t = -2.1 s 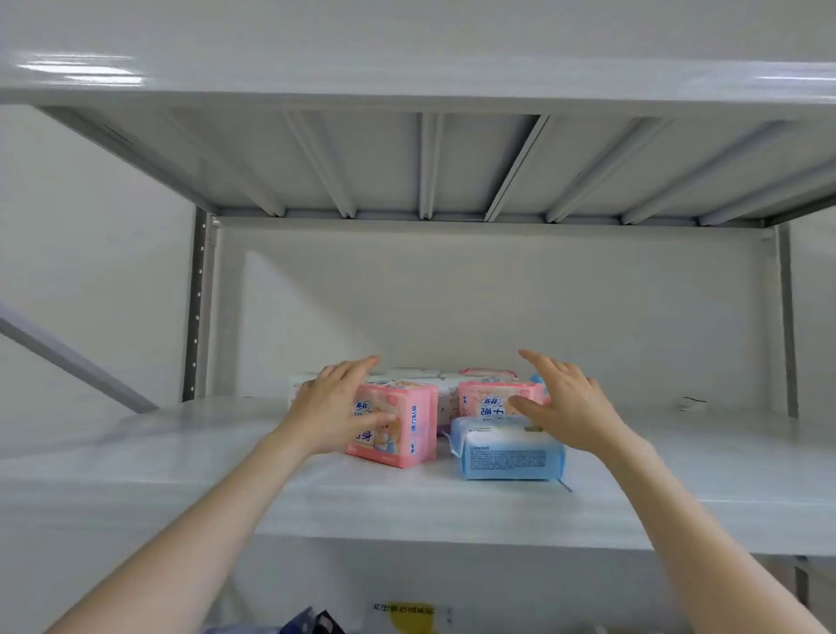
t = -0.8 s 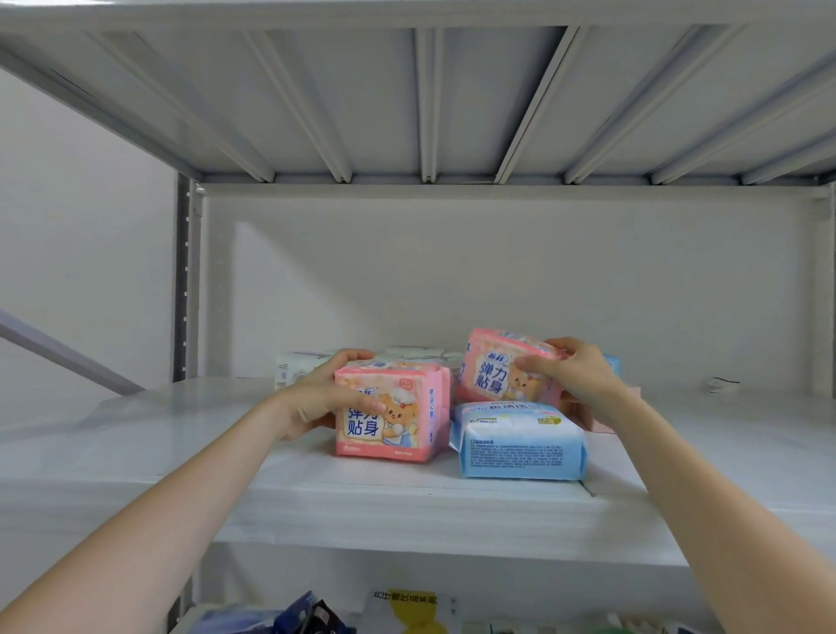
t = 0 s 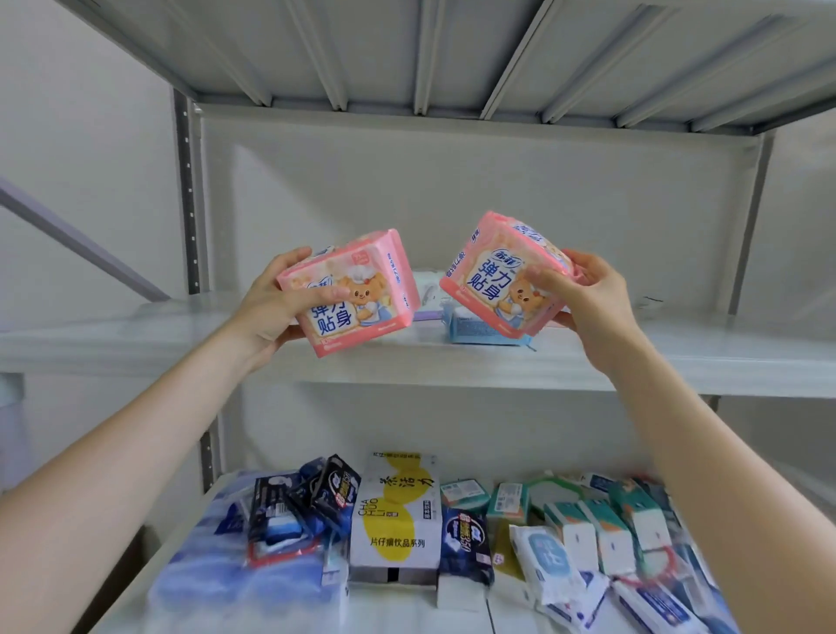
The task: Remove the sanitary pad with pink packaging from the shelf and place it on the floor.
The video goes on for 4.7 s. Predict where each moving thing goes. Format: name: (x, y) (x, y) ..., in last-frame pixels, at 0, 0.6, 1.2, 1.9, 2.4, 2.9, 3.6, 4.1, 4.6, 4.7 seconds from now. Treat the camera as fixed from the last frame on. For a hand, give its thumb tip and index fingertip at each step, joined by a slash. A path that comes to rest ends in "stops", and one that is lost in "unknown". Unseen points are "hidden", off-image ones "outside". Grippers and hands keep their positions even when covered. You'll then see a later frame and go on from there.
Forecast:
pink sanitary pad pack with bear: (350, 293) (336, 541) outside outside outside outside outside outside outside outside
pink sanitary pad pack with bear: (508, 276) (566, 552) outside outside outside outside outside outside outside outside
left hand: (345, 295)/(321, 252) (329, 584)/(305, 488) outside outside outside outside outside outside outside outside
right hand: (524, 277)/(546, 258) (591, 562)/(613, 455) outside outside outside outside outside outside outside outside

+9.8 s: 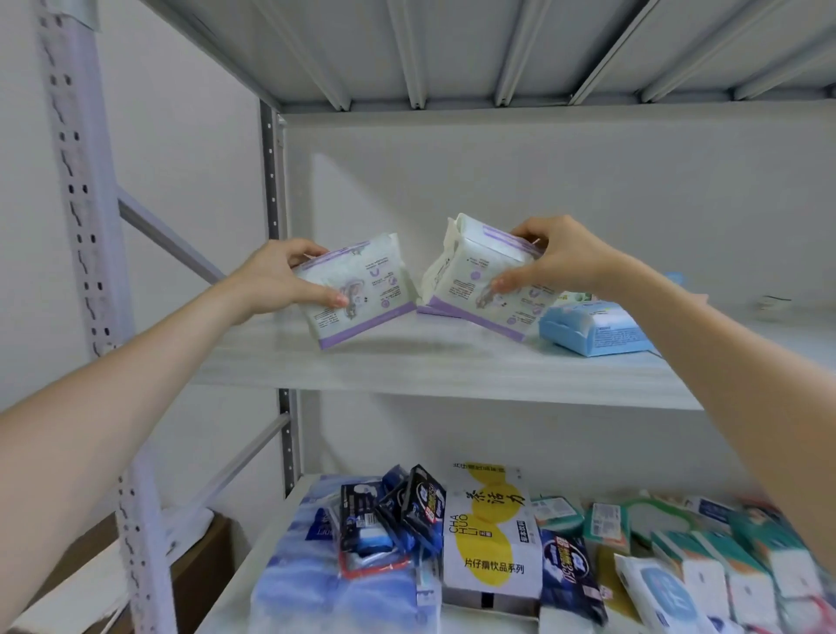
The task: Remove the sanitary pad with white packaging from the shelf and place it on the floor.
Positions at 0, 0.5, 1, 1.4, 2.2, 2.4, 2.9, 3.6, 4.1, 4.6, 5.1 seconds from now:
white and purple sanitary pad pack: (358, 290) (432, 407) outside outside outside outside outside outside outside outside outside
white and purple sanitary pad pack: (489, 278) (637, 409) outside outside outside outside outside outside outside outside outside
left hand: (349, 305)/(336, 265) (410, 418)/(387, 350) outside outside outside outside outside outside outside outside outside
right hand: (492, 288)/(501, 252) (637, 432)/(620, 365) outside outside outside outside outside outside outside outside outside

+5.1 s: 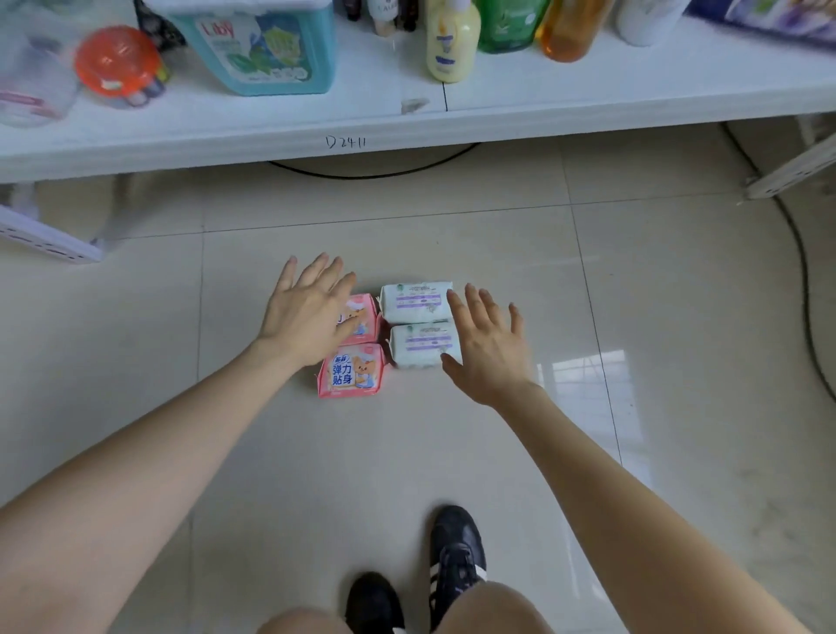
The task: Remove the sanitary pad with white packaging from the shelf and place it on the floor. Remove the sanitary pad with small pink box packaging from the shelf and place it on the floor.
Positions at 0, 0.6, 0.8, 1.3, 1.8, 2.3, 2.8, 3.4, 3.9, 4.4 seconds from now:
left hand: (359, 313)/(350, 267) (261, 293)/(244, 133) unknown
right hand: (442, 347)/(456, 285) (521, 281)/(574, 45) unknown

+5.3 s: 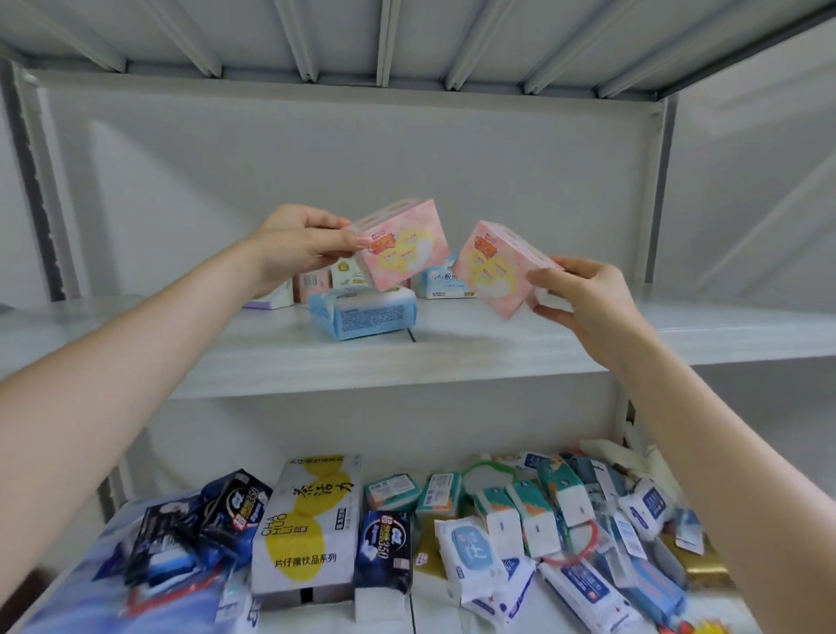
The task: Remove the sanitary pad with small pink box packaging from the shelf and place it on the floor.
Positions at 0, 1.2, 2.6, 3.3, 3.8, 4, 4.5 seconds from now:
small pink box: (398, 243) outside outside outside outside outside outside
small pink box: (504, 269) outside outside outside outside outside outside
left hand: (367, 247)/(363, 237) outside outside outside outside outside outside
right hand: (528, 277)/(533, 265) outside outside outside outside outside outside

